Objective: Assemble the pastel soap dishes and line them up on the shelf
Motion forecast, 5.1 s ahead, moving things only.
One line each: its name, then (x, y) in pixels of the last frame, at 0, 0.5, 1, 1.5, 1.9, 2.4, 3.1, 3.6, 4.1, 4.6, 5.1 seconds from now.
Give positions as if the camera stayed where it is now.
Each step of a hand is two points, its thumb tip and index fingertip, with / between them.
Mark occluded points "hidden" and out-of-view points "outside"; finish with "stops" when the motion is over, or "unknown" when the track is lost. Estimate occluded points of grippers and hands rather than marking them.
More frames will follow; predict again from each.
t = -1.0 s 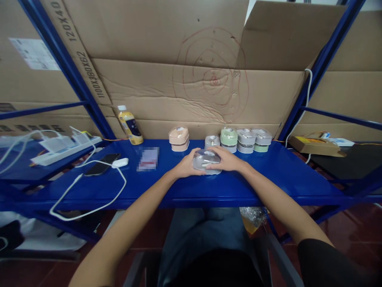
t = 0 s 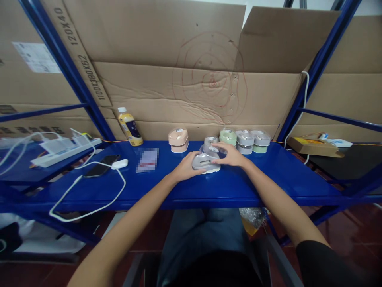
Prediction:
gray soap dish: (205, 163) (205, 163) (203, 165) (197, 154) (199, 144) (196, 144) stops
peach soap dish: (178, 136) (178, 136) (178, 136) (178, 136) (178, 136) (181, 136) (208, 163) (207, 156) (209, 162) stops
left hand: (206, 171)/(203, 153) (208, 174)/(202, 151) (202, 177)/(201, 155) (195, 164)/(193, 156) (199, 150)/(200, 144) (187, 139)/(173, 133) (209, 176)/(207, 151) (202, 161)/(205, 157) (208, 170)/(207, 157) (210, 174)/(205, 153) (210, 174)/(206, 153)
right hand: (212, 162)/(209, 146) (207, 172)/(201, 154) (205, 173)/(199, 155) (213, 151)/(212, 146) (216, 150)/(215, 147) (215, 150)/(215, 149) (207, 175)/(202, 152) (220, 147)/(224, 137) (216, 160)/(213, 144) (208, 173)/(200, 154) (209, 173)/(199, 154)

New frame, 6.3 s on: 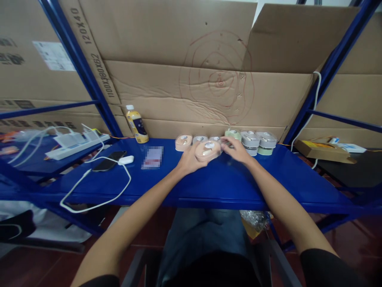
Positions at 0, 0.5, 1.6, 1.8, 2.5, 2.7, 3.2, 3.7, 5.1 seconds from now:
peach soap dish: (208, 151) (217, 135) stops
peach soap dish: (183, 143) (183, 143) (185, 153) (195, 165) (215, 163) (213, 154) (215, 163) (214, 163) (201, 135)
left hand: (208, 161)/(202, 142) (222, 139)/(208, 132) (188, 162)/(181, 149) (192, 176)/(192, 159) (211, 172)/(215, 163) (207, 160)/(210, 156) (214, 171)/(211, 152) (215, 175)/(212, 153) (206, 138)/(190, 133)
right hand: (221, 147)/(219, 140) (245, 129)/(238, 136) (228, 140)/(228, 144) (212, 163)/(212, 149) (222, 150)/(225, 140) (224, 147)/(227, 138) (218, 160)/(216, 146) (212, 173)/(208, 154) (261, 131)/(256, 136)

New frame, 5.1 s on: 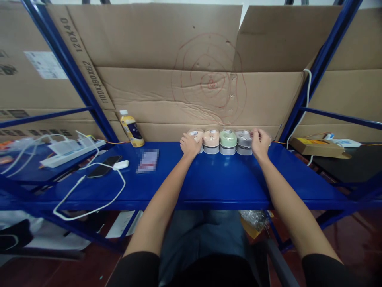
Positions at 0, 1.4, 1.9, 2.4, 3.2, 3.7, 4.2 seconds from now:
gray soap dish: (199, 150) (199, 150) (196, 151) (179, 150) (174, 151) (171, 151) (171, 151)
peach soap dish: (211, 138) (211, 138) (211, 138) (195, 138) (188, 138) stops
peach soap dish: (196, 137) (195, 138) (196, 138) (180, 138) (177, 139) (173, 139) (173, 139)
gray soap dish: (211, 150) (211, 150) (211, 150) (196, 150) (190, 150) stops
green soap dish: (227, 138) (227, 138) (227, 138) (212, 139) (206, 139) stops
gray soap dish: (227, 151) (227, 151) (227, 150) (211, 151) (206, 151) stops
gray soap dish: (244, 139) (244, 139) (244, 139) (229, 139) (223, 139) stops
gray soap dish: (244, 151) (244, 151) (242, 151) (228, 151) (223, 151) stops
gray soap dish: hidden (255, 137) (261, 139) (245, 138) (242, 137) (243, 124) (208, 163)
green soap dish: hidden (255, 149) (259, 149) (243, 150) (237, 147) stops
left hand: (202, 139)/(186, 135) (202, 145)/(196, 133) (198, 139)/(188, 134) (174, 133)/(175, 137) (183, 135)/(173, 128) (203, 146)/(197, 134) (205, 176)/(204, 153)
right hand: (254, 130)/(250, 136) (263, 129)/(258, 132) (270, 130)/(263, 132) (248, 136)/(248, 136) (237, 144)/(250, 133) (242, 135)/(252, 120) (219, 175)/(212, 152)

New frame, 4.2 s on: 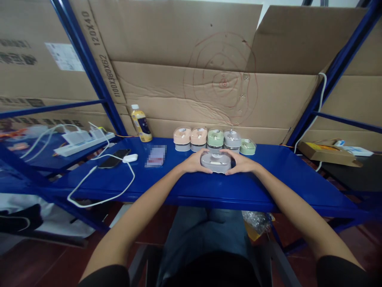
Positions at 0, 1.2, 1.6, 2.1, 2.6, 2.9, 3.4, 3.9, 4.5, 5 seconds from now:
gray soap dish: (215, 162) (203, 143) (219, 163) (220, 162) (227, 167) (273, 168) (262, 147) stops
green soap dish: (248, 147) (248, 147) (248, 147) (248, 147) (248, 147) (248, 147) (248, 147) (246, 147) (231, 166) (220, 164)
left hand: (212, 174)/(211, 152) (202, 148)/(201, 146) (216, 170)/(217, 157) (219, 176)/(213, 148) (218, 179)/(215, 153) (218, 173)/(215, 155) (217, 172)/(216, 156) (217, 173)/(216, 157) (219, 179)/(216, 153) (218, 171)/(220, 166)
right hand: (226, 175)/(219, 151) (235, 149)/(237, 140) (226, 161)/(224, 145) (218, 170)/(214, 153) (224, 177)/(222, 157) (270, 171)/(272, 158) (265, 142)/(274, 143) (240, 154)/(244, 145) (229, 174)/(228, 155) (232, 154)/(233, 143)

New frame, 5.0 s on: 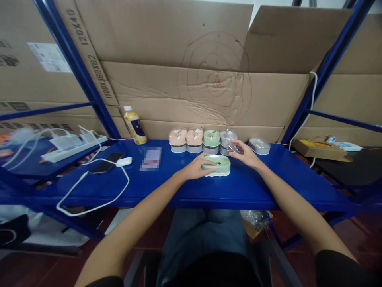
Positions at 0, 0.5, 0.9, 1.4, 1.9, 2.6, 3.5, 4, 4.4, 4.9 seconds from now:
gray soap dish: (228, 138) (228, 138) (228, 138) (228, 138) (228, 138) (229, 138) (216, 164) (214, 163) (215, 163) (214, 159)
green soap dish: (217, 165) (212, 155) (218, 163) (218, 166) (249, 165) hidden (243, 145) stops
left hand: (216, 172)/(218, 166) (209, 161)/(210, 155) (217, 178)/(214, 150) (217, 181)/(213, 151) (214, 170)/(212, 155) (214, 171)/(212, 156) (212, 173)/(210, 149) (215, 177)/(214, 150) (214, 167)/(215, 163) (211, 164)/(212, 156)
right hand: (228, 154)/(230, 143) (232, 152)/(235, 139) (221, 174)/(213, 153) (218, 176)/(212, 156) (252, 176)/(254, 158) (230, 139)/(239, 136) (227, 174)/(217, 154) (215, 173)/(211, 153) (234, 145)/(233, 140) (230, 152)/(229, 140)

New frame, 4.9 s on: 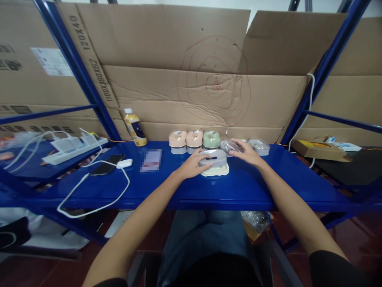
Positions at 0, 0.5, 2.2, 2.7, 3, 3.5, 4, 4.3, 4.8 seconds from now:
gray soap dish: (214, 160) (215, 163) (273, 146) stops
gray soap dish: (227, 147) (227, 147) (227, 147) (227, 147) (226, 154) (220, 167) (220, 167) (209, 146) (220, 164)
left hand: (211, 165)/(212, 157) (216, 176)/(210, 147) (213, 171)/(212, 160) (213, 172)/(213, 160) (213, 172)/(213, 160) (215, 180)/(213, 152) (216, 175)/(219, 168) (205, 154)/(205, 151) (216, 177)/(214, 153)
right hand: (229, 152)/(228, 141) (216, 173)/(209, 154) (270, 152)/(277, 144) (231, 155)/(230, 142) (224, 166)/(225, 153) (221, 174)/(217, 155) (230, 160)/(229, 147) (233, 153)/(233, 142) (225, 175)/(216, 154)

